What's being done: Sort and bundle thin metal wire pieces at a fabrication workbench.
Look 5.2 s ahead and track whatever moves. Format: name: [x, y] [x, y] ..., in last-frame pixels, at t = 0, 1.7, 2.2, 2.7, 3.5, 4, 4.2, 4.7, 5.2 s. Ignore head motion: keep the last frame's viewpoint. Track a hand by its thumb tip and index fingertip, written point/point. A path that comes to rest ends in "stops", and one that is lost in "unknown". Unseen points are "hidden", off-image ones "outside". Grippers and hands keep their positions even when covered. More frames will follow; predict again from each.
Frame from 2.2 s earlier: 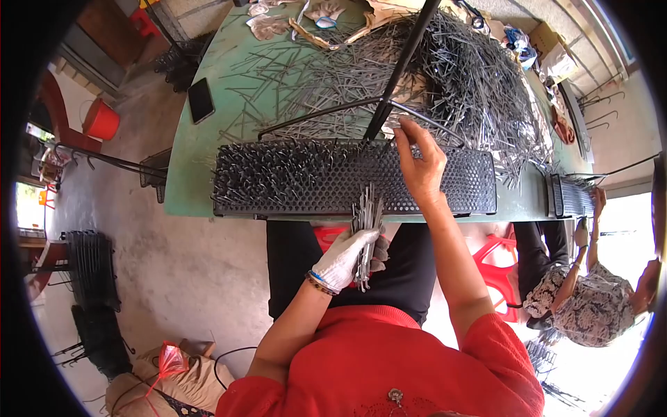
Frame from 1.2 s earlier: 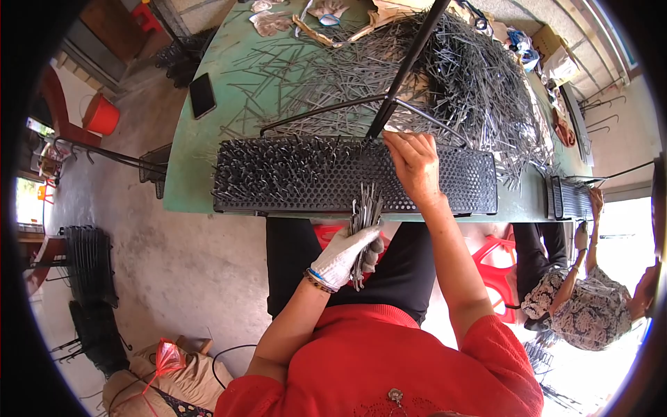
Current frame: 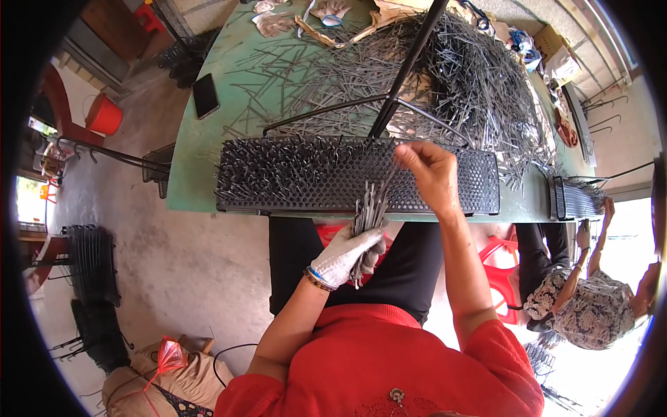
thin metal wire piece: [390, 175] [383, 137] [372, 140] hidden hidden hidden hidden hidden hidden
thin metal wire piece: hidden hidden hidden [374, 193] [385, 138] [378, 140] hidden hidden hidden
thin metal wire piece: hidden hidden hidden hidden hidden hidden [373, 198] [384, 147] [377, 143]
right hand: [398, 150]/[398, 154] [396, 133]/[399, 129] [384, 139]/[386, 133] [378, 175]/[381, 178] [393, 132]/[395, 128] [383, 145]/[388, 137] [375, 174]/[378, 168] [396, 135]/[396, 132] [387, 136]/[389, 133]

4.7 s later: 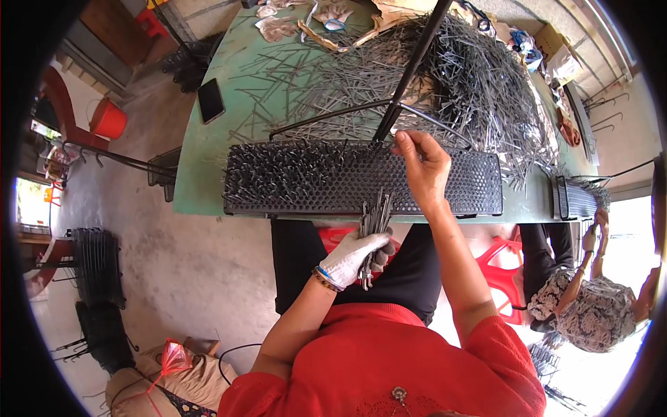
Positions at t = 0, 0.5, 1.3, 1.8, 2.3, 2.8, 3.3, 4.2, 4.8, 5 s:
thin metal wire piece: [388, 150] [380, 146] [364, 148] hidden hidden hidden hidden hidden hidden hidden
thin metal wire piece: hidden hidden hidden [376, 203] [389, 142] [374, 139] [370, 136] [360, 150] hidden hidden
thin metal wire piece: hidden hidden hidden hidden hidden hidden hidden hidden [373, 192] [380, 150]
right hand: [399, 138]/[399, 135] [390, 139]/[392, 136] [368, 152]/[372, 143] [374, 183]/[382, 180] [397, 131]/[402, 134] [383, 135]/[388, 132] [376, 133]/[382, 134] [369, 156]/[370, 145] [376, 168]/[379, 168] [384, 143]/[383, 143]

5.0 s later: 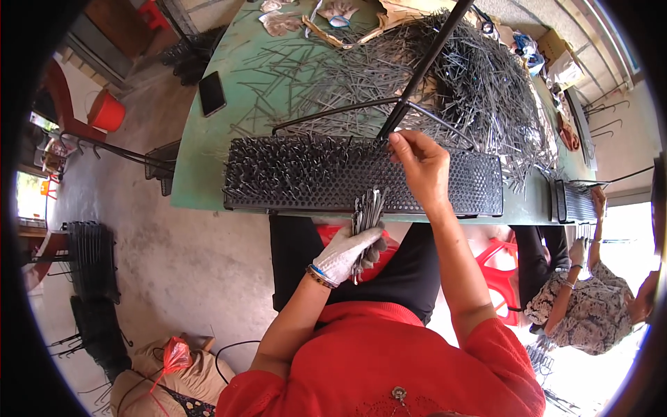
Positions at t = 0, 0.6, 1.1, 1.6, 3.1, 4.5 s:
thin metal wire piece: [386, 148] [375, 142] [361, 151] hidden hidden hidden
right hand: [390, 140]/[388, 141] [382, 142]/[384, 135] [366, 155]/[370, 147] [381, 155]/[383, 147] [374, 156]/[375, 148] [394, 134]/[400, 130]

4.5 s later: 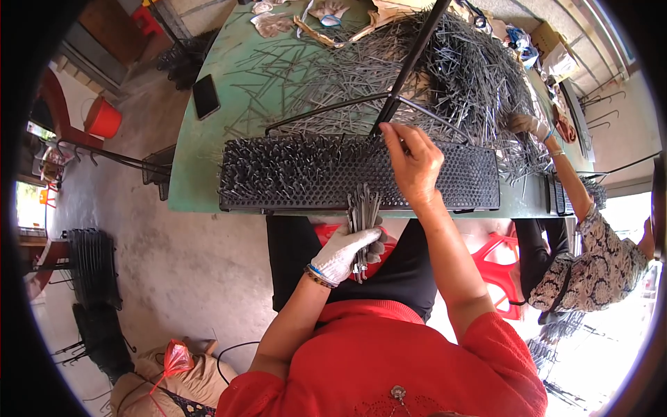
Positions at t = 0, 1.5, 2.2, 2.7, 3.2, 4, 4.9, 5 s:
thin metal wire piece: hidden [387, 179] [379, 139] [369, 140] [367, 148] hidden hidden hidden
thin metal wire piece: hidden hidden hidden hidden hidden [398, 157] [382, 141] [383, 144]
right hand: [386, 130]/[392, 126] [389, 159]/[390, 167] [385, 133]/[386, 128] [372, 149]/[373, 140] [374, 155]/[375, 146] [403, 139]/[401, 146] [389, 136]/[391, 132] [389, 135]/[389, 132]

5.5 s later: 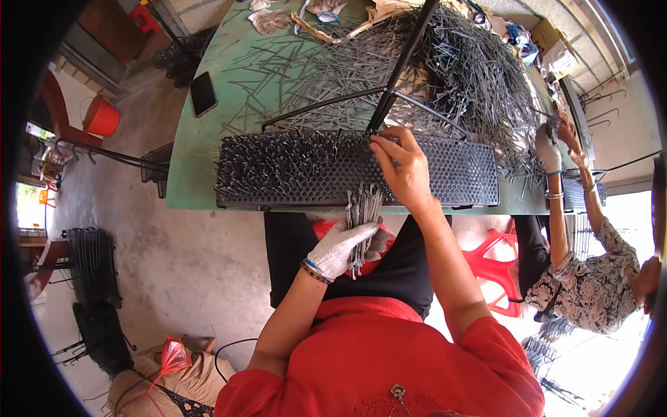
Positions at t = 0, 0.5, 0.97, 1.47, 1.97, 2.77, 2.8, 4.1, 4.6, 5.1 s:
bundle of thin metal wire pieces: [362, 223] [354, 219] [352, 225] [350, 227] [349, 227] [348, 226] [348, 226] [372, 219] [382, 233] [372, 224]
thin metal wire piece: hidden [368, 198] [380, 175] [350, 147] [346, 143] [341, 142] [341, 142] hidden hidden hidden
thin metal wire piece: hidden hidden hidden hidden hidden hidden hidden hidden [405, 209] [404, 130]
left hand: [372, 225]/[380, 225] [365, 222]/[373, 220] [362, 228]/[367, 226] [361, 230]/[369, 225] [361, 229]/[368, 227] [360, 225]/[365, 225] [360, 226]/[366, 225] [380, 219]/[387, 212] [396, 240]/[399, 240] [385, 227]/[389, 229]
right hand: [376, 146]/[376, 137] [372, 180]/[376, 179] [393, 154]/[390, 155] [357, 139]/[361, 136] [352, 142]/[356, 136] [349, 146]/[349, 139] [349, 147]/[349, 140] [409, 207]/[392, 200] [411, 189]/[404, 192] [414, 129]/[414, 120]

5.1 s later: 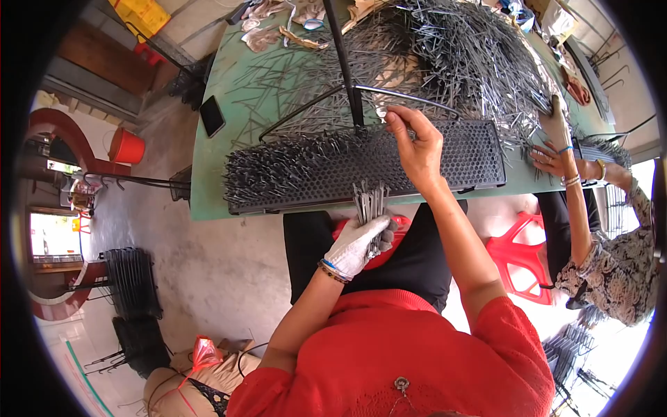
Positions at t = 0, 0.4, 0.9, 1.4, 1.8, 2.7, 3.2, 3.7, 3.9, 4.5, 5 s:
bundle of thin metal wire pieces: [371, 216] [370, 214] [369, 213] [366, 209] [359, 211] [363, 212] [358, 210] [355, 212] stops
thin metal wire piece: [384, 120] [373, 115] [362, 129] hidden hidden hidden hidden hidden hidden hidden hidden
thin metal wire piece: hidden hidden hidden [378, 190] [386, 162] [356, 132] hidden hidden hidden hidden hidden
thin metal wire piece: hidden hidden hidden hidden hidden hidden [374, 189] [383, 159] [384, 131] [362, 132] hidden
left hand: [383, 218]/[389, 220] [382, 220]/[389, 216] [382, 218]/[389, 217] [378, 214]/[387, 213] [372, 214]/[380, 212] [375, 214]/[382, 215] [370, 209]/[378, 210] [366, 210]/[373, 209] [367, 209]/[374, 210] [368, 212]/[375, 216] [364, 214]/[371, 217]
right hand: [393, 117]/[392, 108] [380, 114]/[380, 105] [371, 134]/[369, 124] [376, 173]/[379, 175] [391, 138]/[391, 141] [364, 132]/[368, 124] [375, 170]/[379, 172] [390, 140]/[390, 138] [392, 120]/[393, 111] [371, 140]/[369, 130] [369, 140]/[370, 130]

